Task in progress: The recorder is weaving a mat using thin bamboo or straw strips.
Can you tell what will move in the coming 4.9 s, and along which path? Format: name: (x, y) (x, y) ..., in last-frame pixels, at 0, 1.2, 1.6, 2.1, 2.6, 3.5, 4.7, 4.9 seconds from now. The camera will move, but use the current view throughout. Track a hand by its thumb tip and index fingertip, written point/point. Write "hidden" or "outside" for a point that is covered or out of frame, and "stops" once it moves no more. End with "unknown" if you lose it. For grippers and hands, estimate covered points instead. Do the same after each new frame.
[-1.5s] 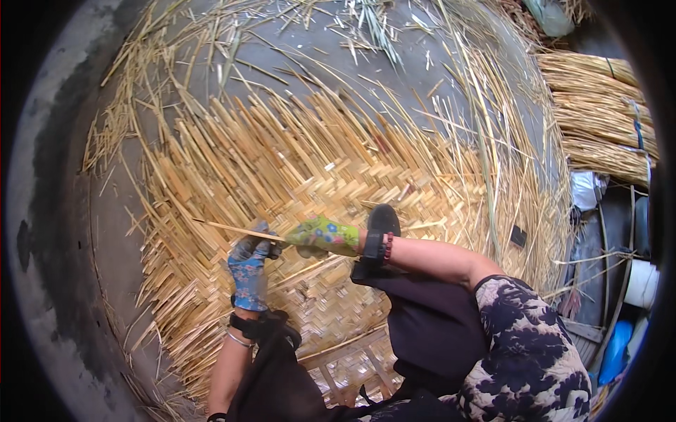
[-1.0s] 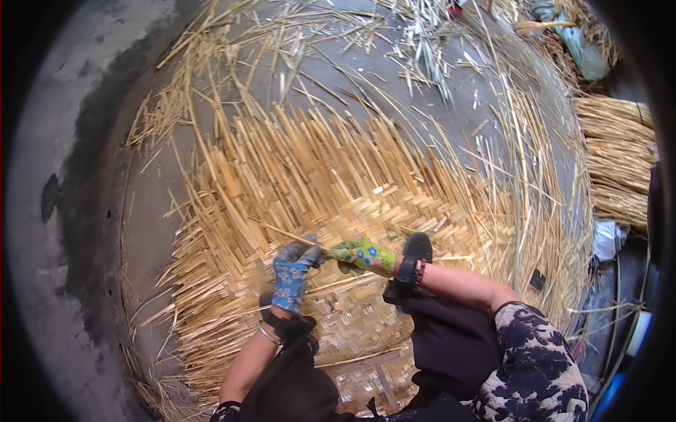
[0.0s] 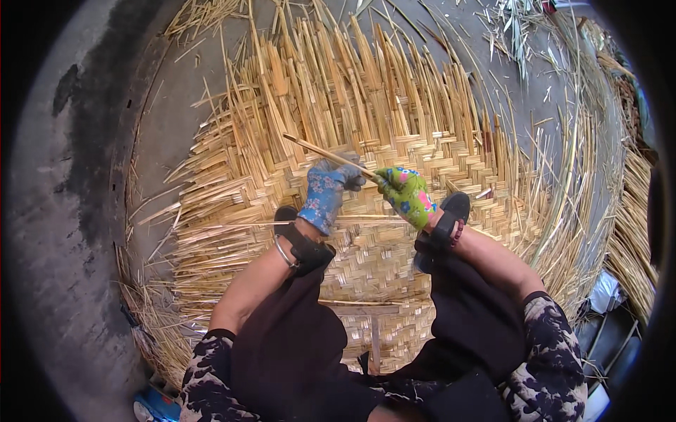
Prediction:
orange-handled scissors: hidden hidden hidden hidden hidden (480, 307) (448, 332) (497, 299)
long wide flattened reed strip: (354, 167) (331, 161) (313, 153) (295, 159) (298, 184) (337, 216) stops
left hand: (354, 165)/(356, 163) (307, 138)/(305, 133) (331, 155)/(329, 150) (292, 151)/(289, 145) (261, 179)/(258, 179) (269, 177)/(266, 187) outside (152, 57)/(164, 59)
right hand: (379, 183)/(377, 176) (387, 190)/(389, 188) (367, 180)/(368, 184) (382, 187)/(384, 187) (398, 189)/(399, 185) (509, 244)/(507, 239) (444, 314)/(445, 311) (486, 295)/(486, 286)

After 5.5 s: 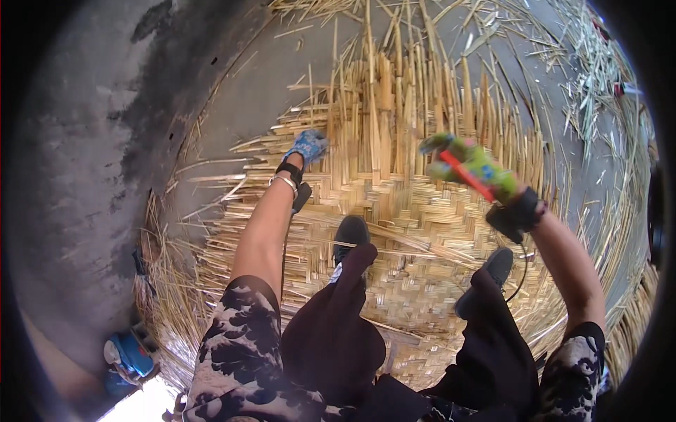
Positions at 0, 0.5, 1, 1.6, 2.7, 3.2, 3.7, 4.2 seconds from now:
orange-handled scissors: (452, 164) (370, 177) (345, 146) (417, 245) (440, 260) stops
narrow tan reed strip: (334, 90) (327, 93) (326, 69) (366, 79) (467, 184) (462, 189) (451, 191) (458, 185)
left hand: (326, 146)/(326, 145) (330, 139)/(324, 127) (328, 101)/(322, 90) (393, 129)/(390, 128) (471, 208)/(464, 203) (470, 208)/(467, 204) (464, 210)/(457, 207) (465, 209)/(461, 204)
right hand: (440, 170)/(428, 149) (370, 183)/(376, 171) (340, 154)/(350, 141) (417, 243)/(418, 232) (468, 238)/(461, 241) (460, 237)/(453, 246) (464, 230)/(455, 224) (464, 228)/(450, 231)

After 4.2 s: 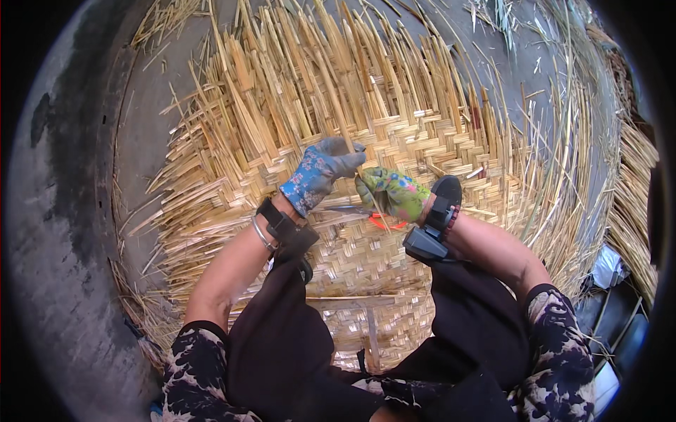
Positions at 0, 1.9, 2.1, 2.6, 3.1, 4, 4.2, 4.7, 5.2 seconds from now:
narrow tan reed strip: (344, 132) (345, 124) (340, 155) (354, 91) (388, 62) (406, 67) (375, 65) (398, 67) (388, 72)
left hand: (359, 154)/(356, 150) (357, 164)/(352, 163) (338, 181)/(332, 176) (372, 121)/(368, 116) (354, 101)/(342, 89) (360, 115)/(351, 114) stops
right hand: (370, 175)/(357, 184) (379, 180)/(373, 180) (456, 148)/(447, 144) (380, 171)/(372, 164) (375, 121)/(373, 115) (381, 129)/(376, 123) (371, 126)/(374, 125) (378, 122)/(373, 117) (377, 131)/(374, 125)

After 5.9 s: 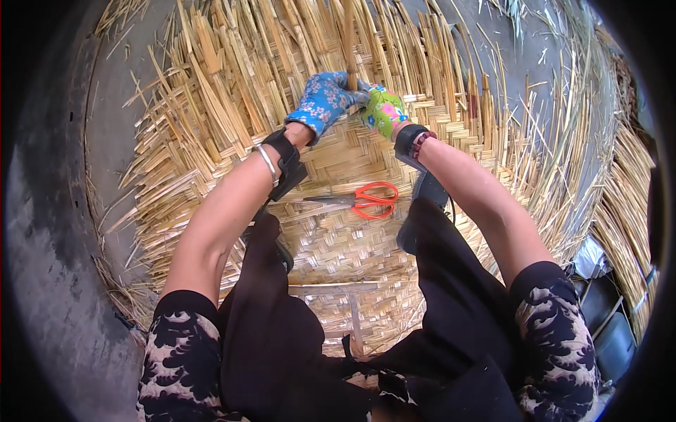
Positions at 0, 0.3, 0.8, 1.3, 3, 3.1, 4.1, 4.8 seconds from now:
narrow tan reed strip: (350, 44) (346, 45) (343, 44) (332, 62) hidden hidden hidden hidden
left hand: (366, 100)/(361, 89) (363, 98)/(357, 91) (358, 89)/(343, 83) (323, 90)/(322, 86) (235, 101)/(237, 98) (231, 94)/(234, 96) (256, 85)/(255, 87) (257, 109)/(258, 103)
right hand: (359, 110)/(359, 97) (361, 112)/(359, 98) (356, 107)/(361, 101) (362, 176)/(357, 168) (311, 82)/(305, 67) (306, 80)/(303, 65) (288, 83)/(289, 77) (330, 76)/(324, 75)

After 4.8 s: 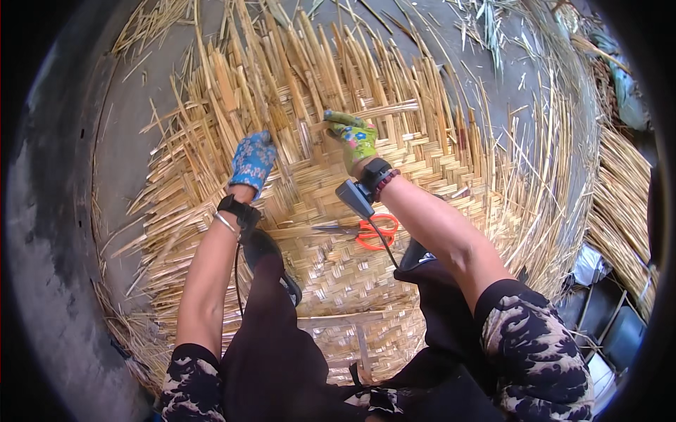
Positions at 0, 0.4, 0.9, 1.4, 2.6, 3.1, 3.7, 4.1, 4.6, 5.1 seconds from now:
short flat reed strip: (370, 114) (379, 128) (379, 143) (393, 132) (382, 118) (384, 104) (387, 110) (397, 117) (402, 137) (405, 137)
left hand: (270, 147)/(270, 143) (277, 151)/(269, 152) (282, 164)/(272, 163) (342, 148)/(339, 139) (330, 145)/(330, 132) (322, 158)/(320, 128) (326, 171)/(321, 135) (323, 169)/(321, 134) (321, 170)/(323, 147) (374, 148)/(370, 143)
right hand: (337, 119)/(331, 117) (367, 130)/(367, 120) (369, 148)/(368, 141) (371, 146)/(371, 142) (353, 117)/(336, 119) (378, 134)/(372, 129) (359, 117)/(359, 112) (359, 129)/(363, 124) (353, 148)/(356, 146) (401, 140)/(401, 139)

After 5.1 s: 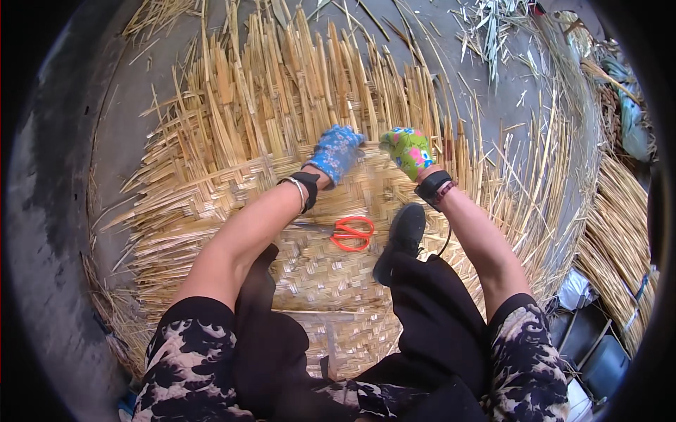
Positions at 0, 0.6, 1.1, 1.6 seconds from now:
left hand: (358, 151)/(355, 146) (355, 136)/(347, 138) (354, 138)/(354, 135) (344, 145)/(352, 139)
right hand: (384, 146)/(385, 145) (366, 117)/(368, 101) (378, 130)/(374, 118) (388, 137)/(396, 131)

